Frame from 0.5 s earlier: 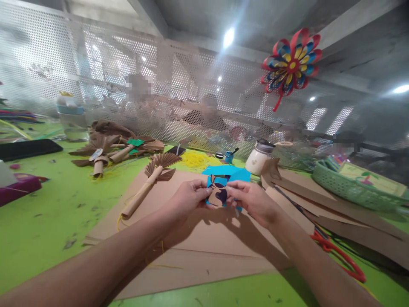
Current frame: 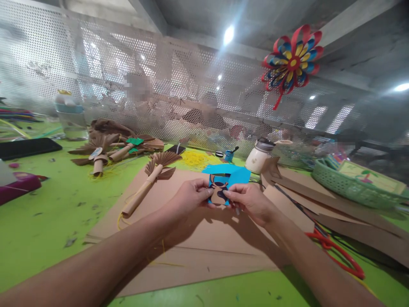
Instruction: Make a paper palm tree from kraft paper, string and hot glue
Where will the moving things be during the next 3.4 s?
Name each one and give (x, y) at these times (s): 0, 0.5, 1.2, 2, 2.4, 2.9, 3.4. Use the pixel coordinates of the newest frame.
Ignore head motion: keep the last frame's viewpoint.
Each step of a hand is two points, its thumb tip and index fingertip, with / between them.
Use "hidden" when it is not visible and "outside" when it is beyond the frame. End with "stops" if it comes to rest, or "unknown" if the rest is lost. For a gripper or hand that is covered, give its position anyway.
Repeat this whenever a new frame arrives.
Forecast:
small blue paper square: (218, 190) (219, 191) (218, 191) (217, 191) (216, 190) (210, 190) (208, 200)
tan and dark patterned paper cutout: (219, 195) (219, 195) (219, 195) (218, 194) (217, 194) (218, 191) (244, 175)
left hand: (219, 192)/(221, 194) (217, 186)/(218, 190) (216, 188)/(214, 195) (221, 191)/(220, 196) (219, 190)/(218, 194) (212, 186)/(210, 194) (207, 200)/(206, 195)
right hand: (223, 192)/(227, 199) (223, 192)/(227, 199) (223, 193)/(226, 200) (222, 193)/(225, 201) (223, 189)/(226, 200) (226, 188)/(230, 195) (247, 175)/(250, 180)

